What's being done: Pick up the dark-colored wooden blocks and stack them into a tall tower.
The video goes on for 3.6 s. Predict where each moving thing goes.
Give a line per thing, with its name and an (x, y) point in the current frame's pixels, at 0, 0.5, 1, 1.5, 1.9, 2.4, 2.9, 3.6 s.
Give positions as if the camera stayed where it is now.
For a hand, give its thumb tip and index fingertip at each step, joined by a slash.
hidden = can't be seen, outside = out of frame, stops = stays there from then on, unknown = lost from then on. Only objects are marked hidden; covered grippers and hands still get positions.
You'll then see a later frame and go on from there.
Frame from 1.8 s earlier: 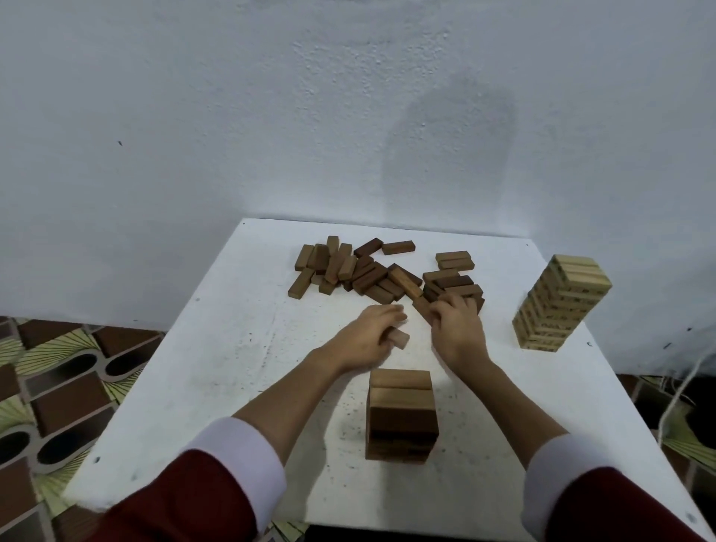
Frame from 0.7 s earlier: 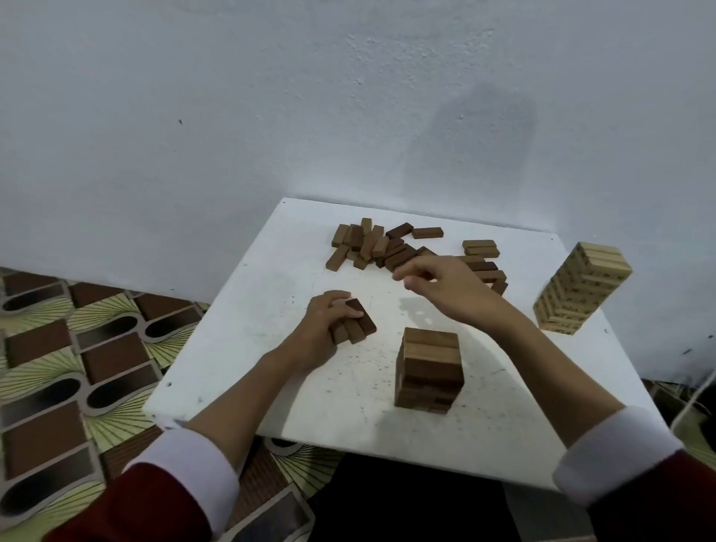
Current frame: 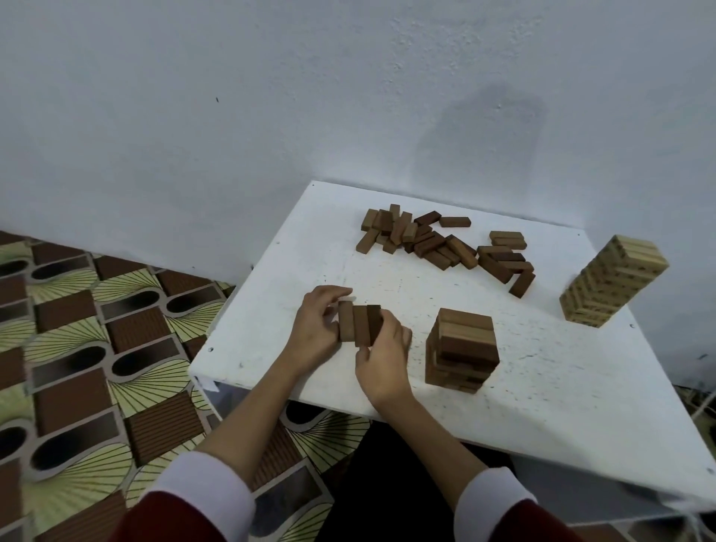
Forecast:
row of three wooden blocks, light to dark brown: (360, 323) (361, 325) (361, 326) (358, 333) (356, 335) (355, 338) (366, 305) (477, 331)
left hand: (337, 321)/(354, 292) (339, 325)/(356, 293) (346, 357)/(366, 296) (346, 361)/(370, 298) (335, 361)/(361, 297) (334, 365)/(365, 303) (346, 340)/(372, 265) (472, 358)/(474, 282)
right hand: (366, 349)/(380, 310) (369, 346)/(380, 312) (371, 356)/(386, 308) (357, 359)/(381, 307) (351, 356)/(380, 304) (346, 359)/(376, 304) (360, 331)/(386, 254) (474, 357)/(483, 283)

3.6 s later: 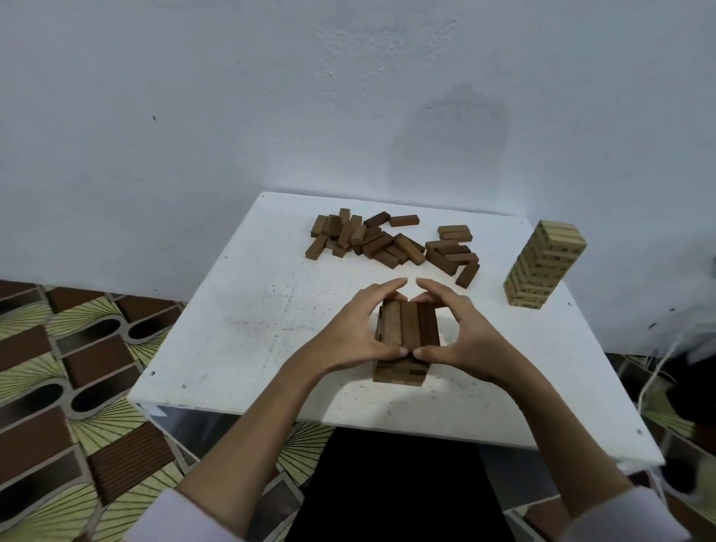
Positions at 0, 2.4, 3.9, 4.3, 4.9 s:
left hand: (408, 352)/(406, 278) (391, 302)/(395, 291) (393, 377)/(379, 298) unknown
right hand: (410, 351)/(414, 278) (450, 309)/(425, 293) (421, 319)/(424, 301) (457, 317)/(423, 302) (455, 287)/(446, 275)

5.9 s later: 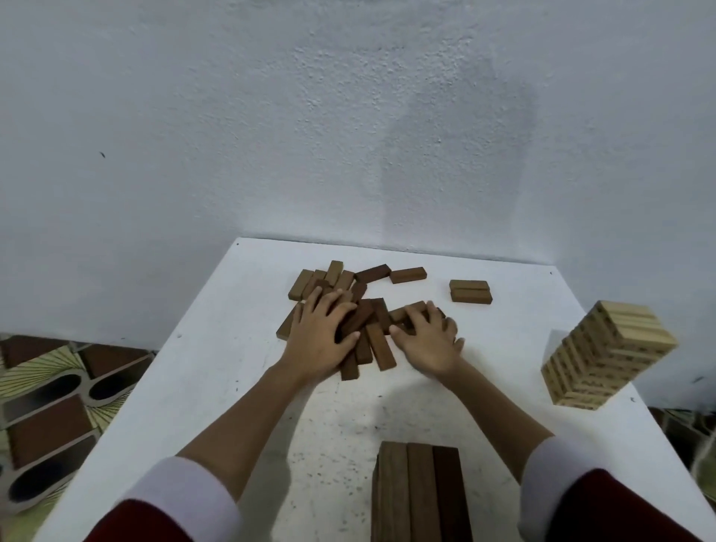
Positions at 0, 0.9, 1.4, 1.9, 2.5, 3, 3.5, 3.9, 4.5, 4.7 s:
row of three medium-brown wooden blocks: hidden hidden (257, 403) (289, 408) (275, 444) (285, 454) (283, 458) (284, 474) (283, 467) (283, 466)
pair of brown wooden blocks: (471, 292) (461, 293) (388, 315) (385, 319) (380, 325) stops
pile of dark wooden blocks: (360, 320) (325, 332) (313, 326) (305, 327) stops
left hand: (361, 331)/(356, 302) (404, 353)/(409, 313) (373, 357)/(375, 338) (269, 382)/(279, 367) (282, 483)/(285, 430) (287, 507)/(278, 417) (246, 490)/(265, 410) (270, 536)/(287, 423) (284, 530)/(275, 415) (285, 532)/(275, 416)
right hand: (391, 322)/(404, 305) (456, 298)/(449, 289) (413, 337)/(373, 310) (360, 344)/(336, 349) (295, 486)/(274, 437) (310, 505)/(295, 449) (321, 522)/(306, 433) (311, 514)/(297, 429) (329, 501)/(312, 447) (328, 503)/(311, 449)

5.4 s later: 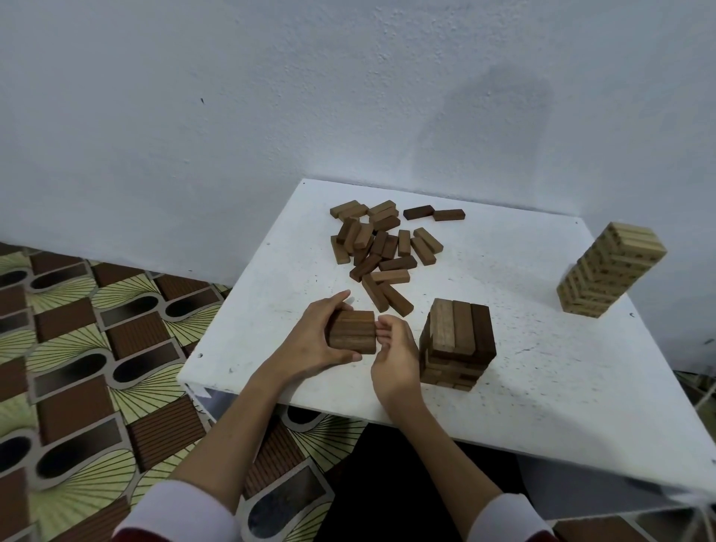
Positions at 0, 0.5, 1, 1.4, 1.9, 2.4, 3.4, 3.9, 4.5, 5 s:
row of three medium-brown wooden blocks: (352, 332) (352, 331) (350, 331) (350, 288) (469, 285) (469, 320) stops
left hand: (361, 358)/(351, 292) (362, 357)/(353, 289) (362, 357)/(352, 293) (365, 312)/(353, 251) (483, 318)/(482, 228) (481, 357)/(469, 265) (470, 356)/(450, 268) unknown
right hand: (386, 351)/(377, 316) (387, 351)/(377, 317) (382, 336)/(375, 317) (374, 300)/(365, 273) (482, 314)/(481, 246) (479, 348)/(481, 278) (467, 351)/(479, 278) unknown

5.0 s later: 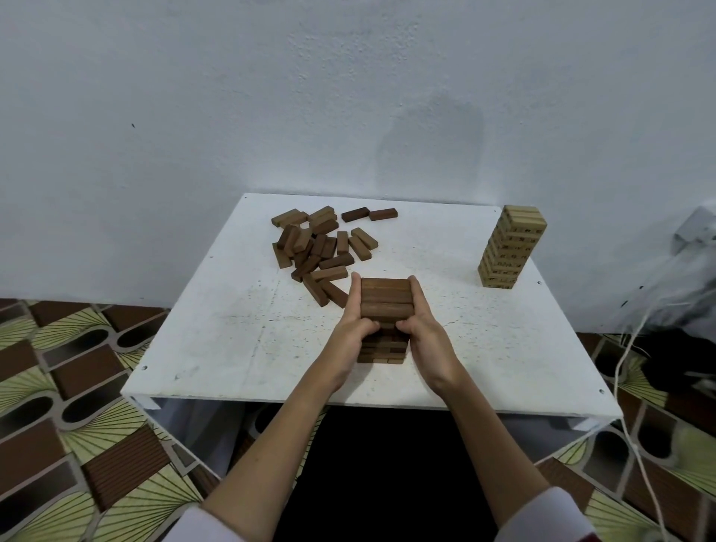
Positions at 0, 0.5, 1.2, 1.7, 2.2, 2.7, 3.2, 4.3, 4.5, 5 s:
row of three dark brown wooden blocks: (326, 286) (326, 286) (326, 286) (326, 286) (332, 286) (310, 292) (295, 293) (294, 299) (290, 302) (290, 307)
left hand: (372, 324)/(361, 273) (377, 322)/(361, 274) (345, 297)/(378, 298) (348, 297)/(370, 297) (327, 305)/(333, 284) (286, 312)/(290, 299) (279, 312)/(293, 296) (282, 315)/(294, 307) (279, 308)/(285, 287) (288, 332)/(278, 271)
right hand: (398, 325)/(405, 275) (397, 324)/(404, 274) (435, 303)/(388, 297) (436, 303)/(385, 300) (387, 217)/(371, 210) (296, 292)/(293, 283) (299, 288)/(300, 269) (309, 291)/(317, 287) (304, 297)/(306, 280) (302, 328)/(305, 287)

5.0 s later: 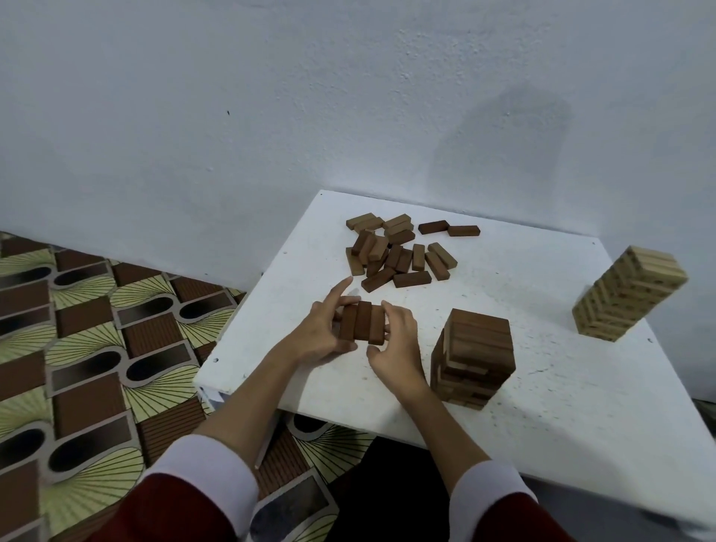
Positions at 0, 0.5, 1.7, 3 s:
row of three dark brown wooden blocks: (362, 322) (360, 334) (339, 313) (491, 338)
left hand: (356, 347)/(354, 281) (351, 359)/(364, 293) (347, 344)/(343, 262) (496, 366)/(479, 267)
right hand: (372, 346)/(380, 302) (361, 353)/(374, 301) (345, 332)/(353, 271) (482, 372)/(502, 286)

